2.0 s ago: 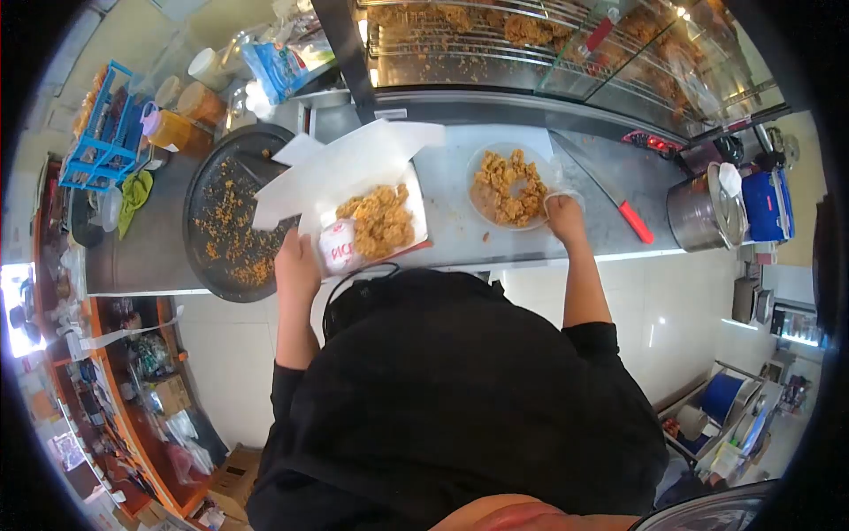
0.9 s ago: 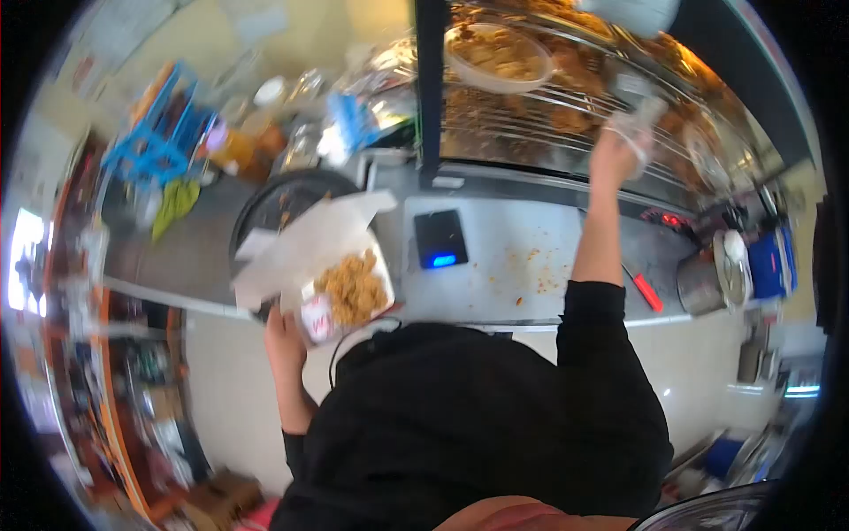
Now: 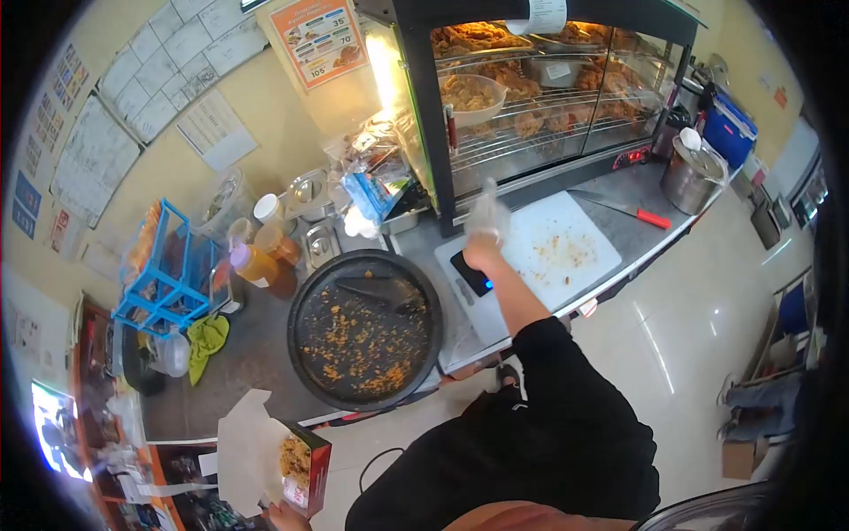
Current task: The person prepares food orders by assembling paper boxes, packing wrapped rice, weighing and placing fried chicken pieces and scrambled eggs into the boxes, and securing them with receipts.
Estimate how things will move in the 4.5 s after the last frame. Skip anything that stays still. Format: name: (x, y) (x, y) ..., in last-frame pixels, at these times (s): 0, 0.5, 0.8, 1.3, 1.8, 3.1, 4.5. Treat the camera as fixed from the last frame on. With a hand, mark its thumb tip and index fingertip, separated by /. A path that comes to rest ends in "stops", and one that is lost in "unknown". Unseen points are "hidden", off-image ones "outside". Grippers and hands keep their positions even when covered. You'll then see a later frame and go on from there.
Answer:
red paper meal box with chicken and rice: (292, 467) (275, 454) (282, 454) (253, 503) (233, 490) (178, 422) (193, 412)
long printed order receipt: (537, 16) (538, 9) (451, 54) (187, 315) (142, 366) (136, 390) (207, 412)
left hand: (280, 501)/(278, 495) (270, 481)/(267, 477) (274, 489)/(273, 485) outside/(243, 530) (222, 517)/(225, 517) (158, 435)/(162, 437) (202, 480)/(208, 483)
right hand: (464, 236)/(474, 221) (560, 1)/outside (434, 44)/outside (153, 395)/(125, 317) (129, 407)/(105, 366) (120, 402)/(119, 373) (211, 199)/(211, 190)

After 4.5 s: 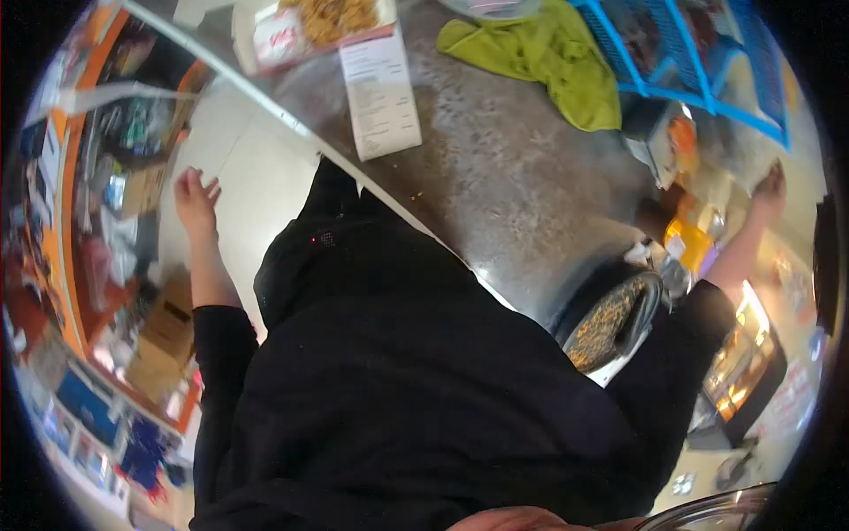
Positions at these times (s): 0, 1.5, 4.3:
left hand: (193, 173)/(195, 172) (259, 287)/(258, 295) unknown

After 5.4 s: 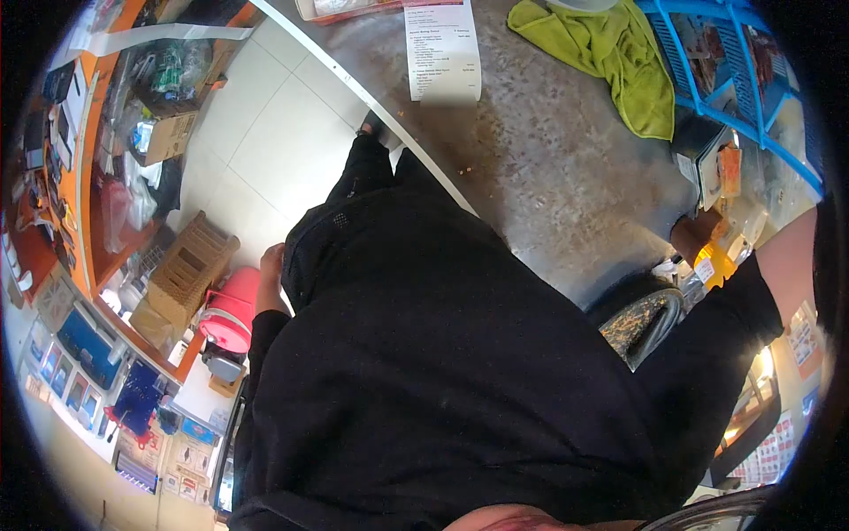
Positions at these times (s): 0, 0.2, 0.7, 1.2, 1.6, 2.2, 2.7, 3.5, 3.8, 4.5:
red paper meal box with chicken and rice: (356, 8) (356, 8) (356, 8) (356, 8) (356, 8) (356, 8) (356, 8) (356, 8) (356, 8) outside
orange sauce packet: hidden hidden hidden hidden hidden hidden hidden outside outside (437, 28)
left hand: (281, 245)/(286, 245) (280, 243)/(286, 244) (285, 244)/(286, 244) (280, 239)/(283, 238) (289, 245)/(290, 247) (287, 242)/(287, 240) (292, 255)/(294, 254) (175, 74)/(179, 61) outside outside

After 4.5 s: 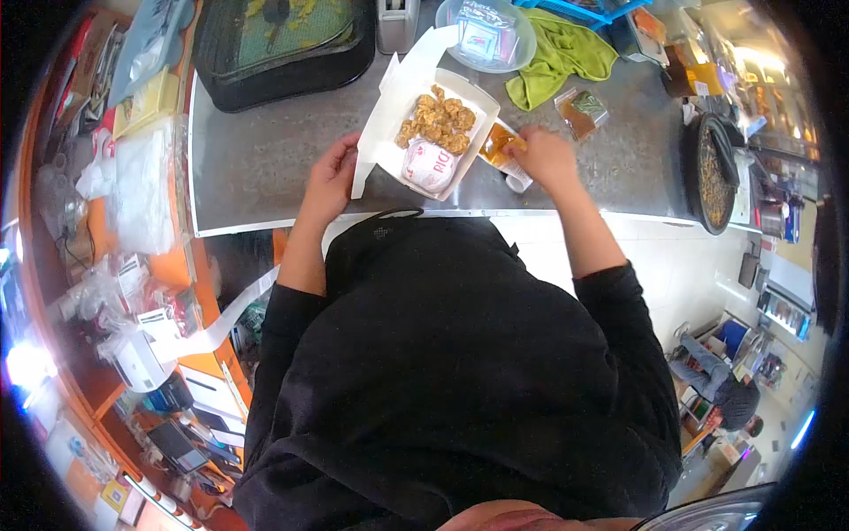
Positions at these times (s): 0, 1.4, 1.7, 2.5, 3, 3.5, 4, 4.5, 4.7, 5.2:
red paper meal box with chicken and rice: (435, 133) (464, 150) (460, 152) (466, 156) (467, 155) (467, 154) (467, 154) (463, 157) (469, 159) (464, 167)
orange sauce packet: (497, 143) hidden hidden hidden hidden hidden (456, 130) hidden hidden hidden
small white order label: hidden (503, 107) (503, 107) (503, 107) (503, 107) (503, 107) (503, 107) (503, 107) (503, 107) (439, 115)
left hand: (358, 157)/(366, 140) (432, 128)/(418, 117) (428, 128)/(420, 117) (427, 130)/(422, 116) (428, 130)/(423, 114) (428, 130)/(422, 113) (415, 153)/(410, 116) (424, 125)/(421, 105) (443, 117)/(457, 88) (458, 114)/(461, 107)
right hand: (516, 146)/(529, 135) (509, 174)/(531, 163) (513, 167)/(528, 166) (519, 172)/(535, 165) (520, 172)/(536, 165) (519, 172)/(529, 162) (516, 200)/(545, 176) (517, 168)/(527, 158) (517, 158)/(535, 127) (498, 139)/(502, 113)

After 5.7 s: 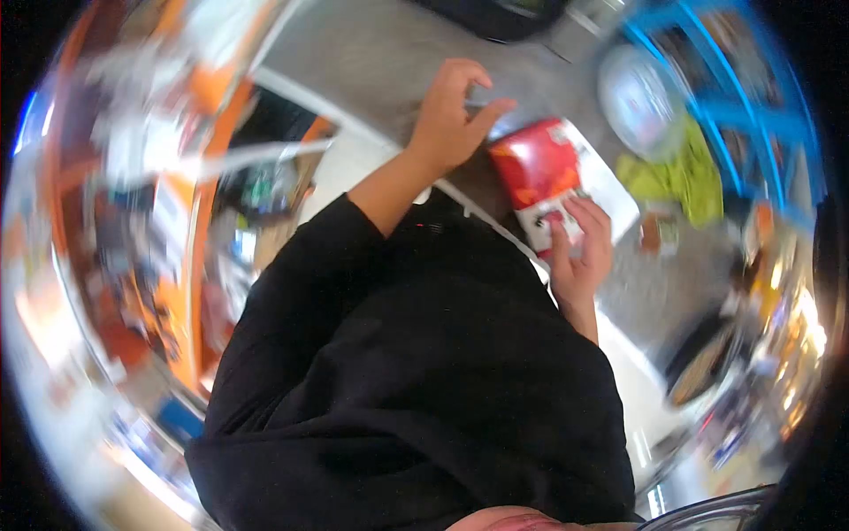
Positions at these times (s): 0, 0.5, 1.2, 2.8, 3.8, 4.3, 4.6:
red paper meal box with chicken and rice: (544, 183) (602, 163) (602, 163) (602, 163) (602, 163) hidden hidden
long white label strip: (239, 158) (239, 158) (221, 137) (245, 186) hidden hidden hidden
left hand: (501, 105)/(492, 92) (224, 229)/(223, 228) (171, 165)/(171, 159) (172, 226)/(178, 206) (626, 439)/(627, 433) (649, 392)/(644, 391) (644, 341)/(641, 333)
right hand: (557, 222)/(570, 203) (338, 258)/(325, 256) (159, 192)/(147, 195) (271, 320)/(259, 286) (478, 428)/(478, 425) (588, 411)/(587, 407) (624, 381)/(625, 378)

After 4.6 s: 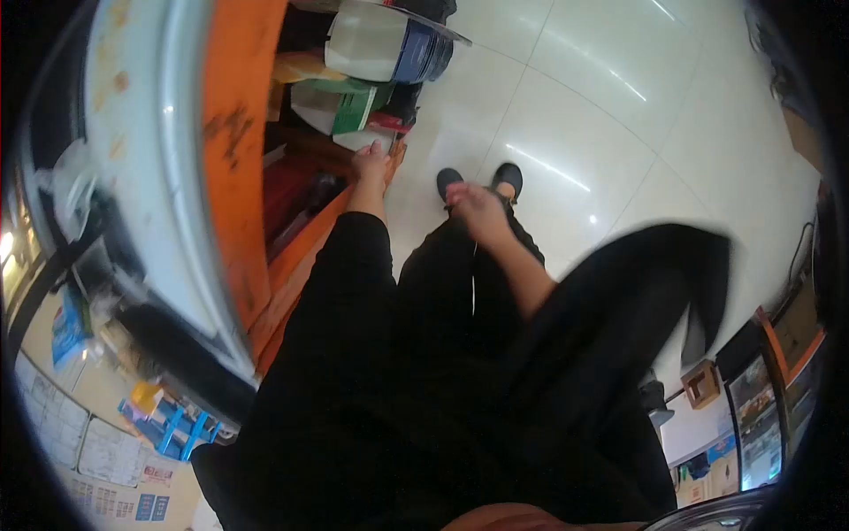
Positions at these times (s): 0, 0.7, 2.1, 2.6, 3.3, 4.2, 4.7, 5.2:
red paper meal box: hidden (384, 124) (395, 162) hidden hidden hidden outside (182, 498)
white wrapped rice portion: hidden hidden hidden hidden hidden hidden outside (239, 525)
left hand: (375, 136)/(374, 139) (372, 133)/(378, 132) (408, 237)/(413, 229) unknown
right hand: (457, 195)/(450, 189) (399, 136)/(397, 119) (493, 196)/(472, 160) unknown

